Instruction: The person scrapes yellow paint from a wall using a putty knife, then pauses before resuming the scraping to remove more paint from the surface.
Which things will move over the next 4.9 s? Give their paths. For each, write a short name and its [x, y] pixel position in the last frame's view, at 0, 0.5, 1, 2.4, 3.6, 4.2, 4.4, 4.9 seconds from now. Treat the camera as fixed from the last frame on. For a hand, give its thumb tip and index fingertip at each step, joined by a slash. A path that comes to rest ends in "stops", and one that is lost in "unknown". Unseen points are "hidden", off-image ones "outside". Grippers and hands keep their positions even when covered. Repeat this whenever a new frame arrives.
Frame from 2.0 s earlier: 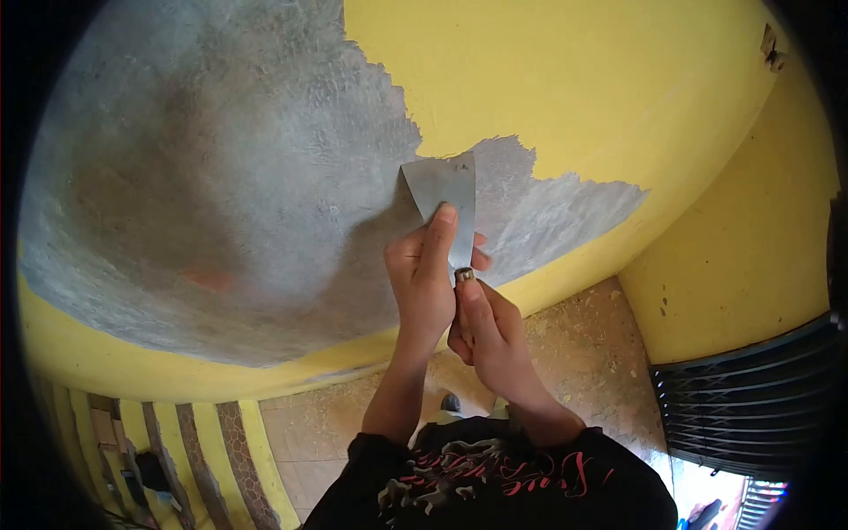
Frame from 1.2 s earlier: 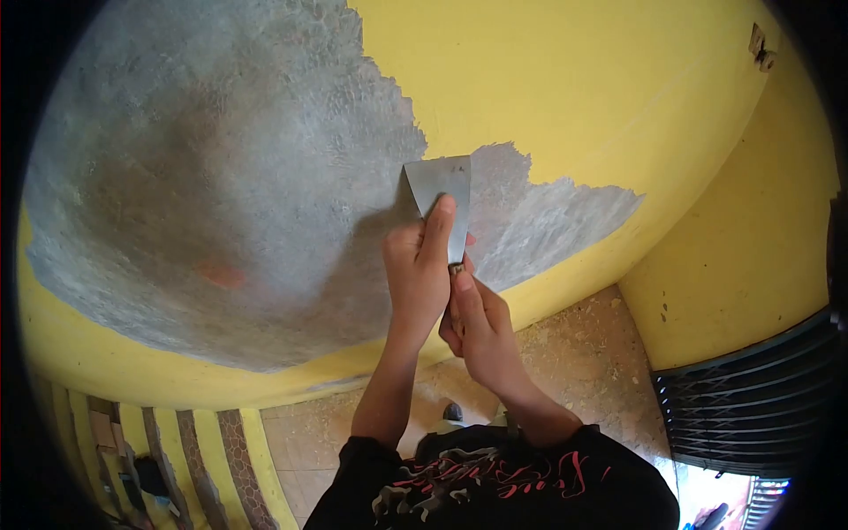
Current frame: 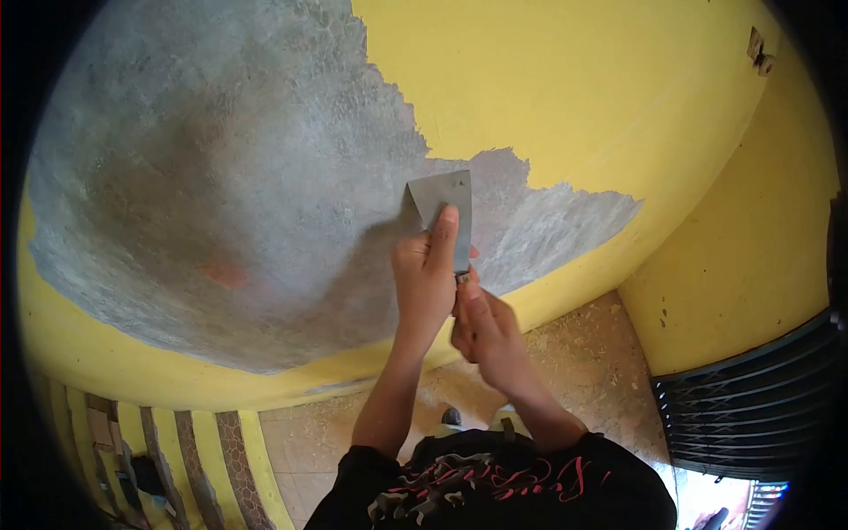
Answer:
metal putty knife with wooden handle: [457, 244] [466, 241] [470, 239] [465, 231] [484, 226] [484, 229] [506, 296] [543, 332]
left hand: [451, 197]/[468, 249] [452, 193]/[476, 240] [454, 189]/[476, 241] [453, 195]/[483, 239] [478, 198]/[513, 230] [479, 209]/[510, 234] [503, 300]/[509, 305] [373, 410]/[380, 406]
right hand: [475, 273]/[453, 313] [480, 272]/[452, 291] [481, 274]/[458, 303] [476, 267]/[458, 302] [499, 255]/[474, 244] [502, 260]/[475, 275] [523, 321]/[516, 345] [540, 428]/[547, 422]

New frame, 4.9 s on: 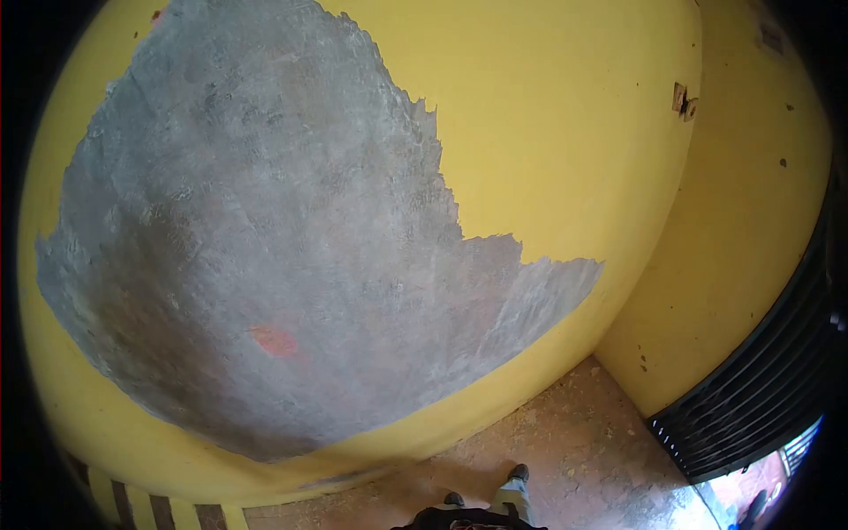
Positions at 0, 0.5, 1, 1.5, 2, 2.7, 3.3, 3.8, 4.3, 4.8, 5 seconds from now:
metal putty knife with wooden handle: [542, 386] [566, 406] [470, 313] [423, 268] [414, 244] [405, 256] [411, 250] [410, 247] [408, 242] [413, 253] [413, 249]
left hand: [381, 496]/[386, 492] [422, 466]/[423, 466] [431, 422]/[436, 413] [383, 377]/[387, 336] [420, 351]/[451, 326] [405, 359]/[443, 354] [435, 364]/[455, 322] [431, 360]/[455, 324] [426, 388]/[454, 351] [422, 373]/[455, 339] [426, 378]/[456, 345]
right hand: [551, 486]/[556, 480] [560, 423]/[564, 421] [468, 359]/[476, 343] [417, 317]/[439, 263] [391, 328]/[422, 246] [390, 331]/[419, 253] [386, 339]/[404, 249] [390, 334]/[389, 273] [384, 319]/[393, 256] [380, 333]/[393, 265] [382, 332]/[394, 266]

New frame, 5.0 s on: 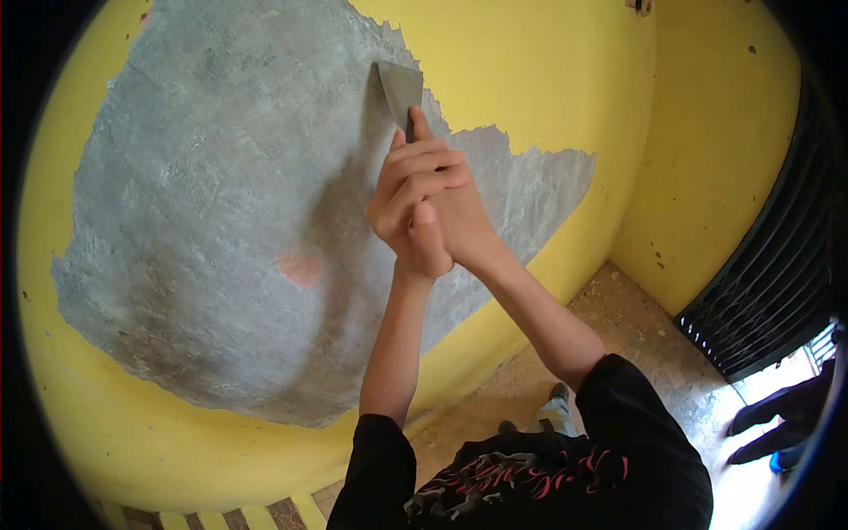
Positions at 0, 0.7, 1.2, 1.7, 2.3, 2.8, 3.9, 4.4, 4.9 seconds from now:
metal putty knife with wooden handle: [405, 122] [409, 120] [414, 116] [423, 111] [557, 317] [577, 355] [592, 497] [611, 469] [634, 422]
left hand: [441, 215]/[462, 193] [439, 206]/[460, 183] [430, 177]/[454, 158] [487, 197]/[493, 180] [444, 456]/[438, 456] [463, 406]/[460, 405] [265, 377]/[235, 363] unknown
right hand: [395, 209]/[393, 153] [395, 199]/[400, 146] [401, 195]/[400, 144] [416, 192]/[411, 125] [597, 406]/[601, 400] [573, 359]/[579, 354] [592, 499]/[577, 509] [613, 471]/[597, 483] [633, 429]/[625, 438]

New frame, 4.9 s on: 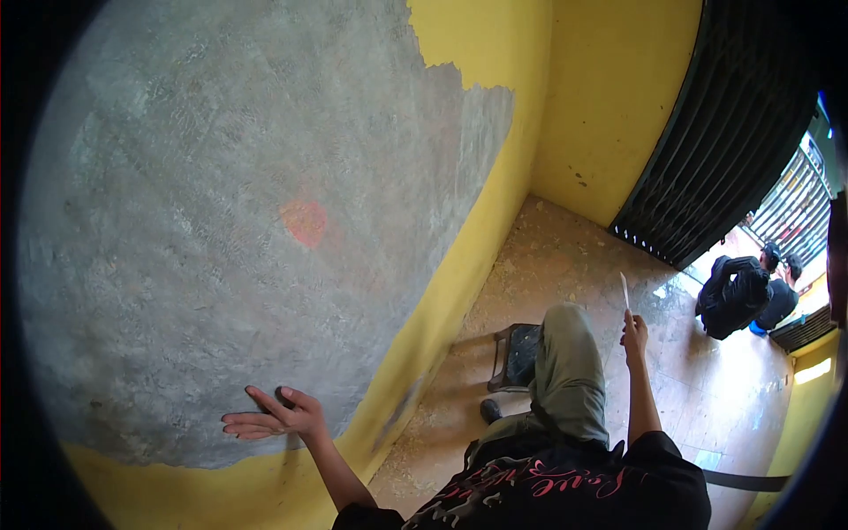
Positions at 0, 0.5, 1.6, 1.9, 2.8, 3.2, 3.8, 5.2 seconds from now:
metal putty knife with wooden handle: [627, 305] [548, 206] [444, 122] [438, 127] [432, 134] [443, 117] [434, 113] [429, 98]
left hand: [279, 391]/[242, 386] [429, 326]/[415, 298] [433, 133]/[446, 157] [420, 146]/[440, 164] [455, 155]/[460, 171] [449, 147]/[448, 159] [452, 144]/[449, 158] [437, 115]/[451, 131]
right hand: [629, 310]/[624, 322] [561, 214]/[554, 232] [455, 120]/[451, 123] [444, 115]/[444, 121] [452, 117]/[441, 127] [450, 102]/[444, 111] [451, 96]/[442, 102] [450, 83]/[442, 94]

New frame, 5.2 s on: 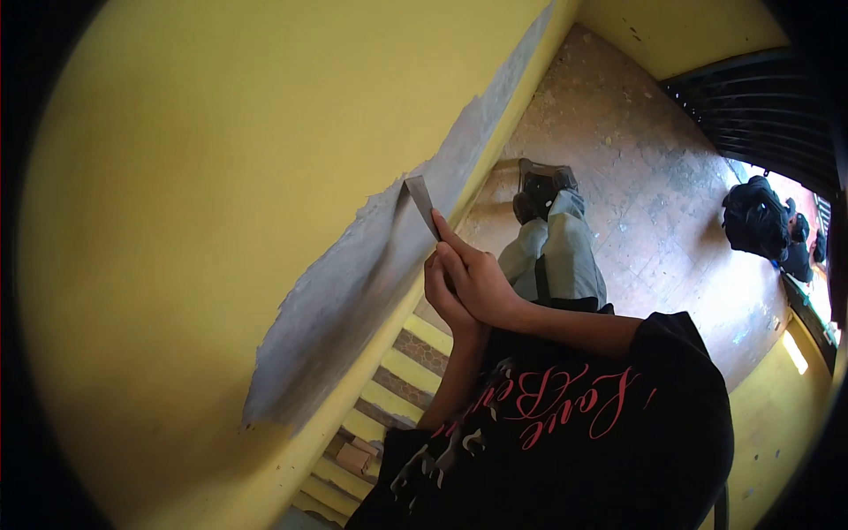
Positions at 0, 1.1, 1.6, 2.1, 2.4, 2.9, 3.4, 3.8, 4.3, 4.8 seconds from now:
metal putty knife with wooden handle: [429, 217] [431, 207] [418, 213] [426, 206] [434, 202] [434, 201] [431, 201] [431, 227] [463, 173] [488, 115]
left hand: [437, 249]/[449, 244] [428, 246]/[450, 247] [421, 251]/[443, 253] [430, 247]/[451, 245] [435, 237]/[457, 235] [439, 230]/[459, 227] [447, 225]/[467, 221] [450, 256]/[468, 258] [458, 198]/[474, 181] [480, 212]/[491, 199]
right hand: [442, 242]/[440, 206] [441, 238]/[438, 202] [433, 248]/[430, 212] [441, 244]/[435, 211] [445, 239]/[441, 210] [451, 231]/[444, 204] [454, 228]/[448, 201] [453, 250]/[444, 225] [491, 176]/[470, 167] [493, 157]/[491, 123]

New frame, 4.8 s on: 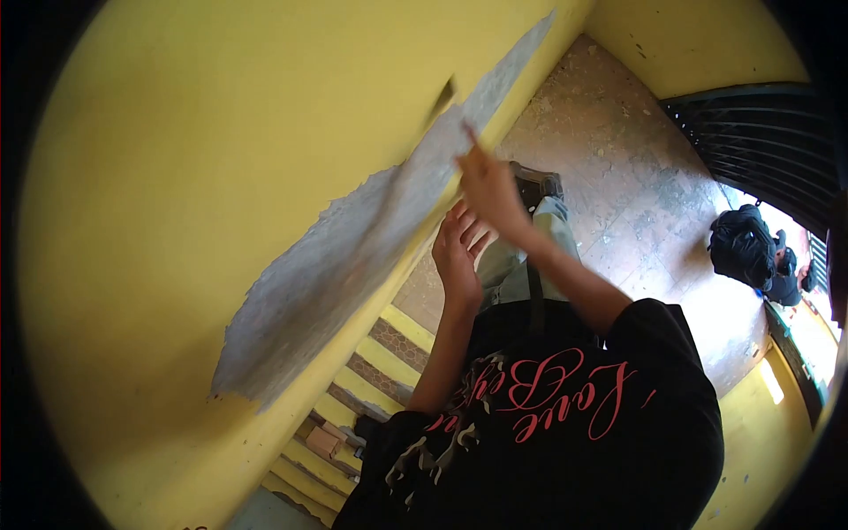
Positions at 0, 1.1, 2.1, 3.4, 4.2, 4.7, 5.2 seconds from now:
metal putty knife with wooden handle: [464, 122] [377, 287] [286, 297] [283, 306] [269, 310] [284, 302] [287, 288]
left hand: [446, 215]/[461, 202] [414, 316]/[404, 297] [323, 364]/[329, 360] [329, 372]/[329, 372] [316, 372]/[317, 373] [326, 376]/[321, 372] [334, 369]/[328, 367]
right hand: [464, 163]/[467, 129] [396, 374]/[370, 360] [311, 377]/[308, 367] [309, 385]/[310, 373] [301, 388]/[300, 374] [309, 391]/[308, 374] [310, 386]/[313, 370]

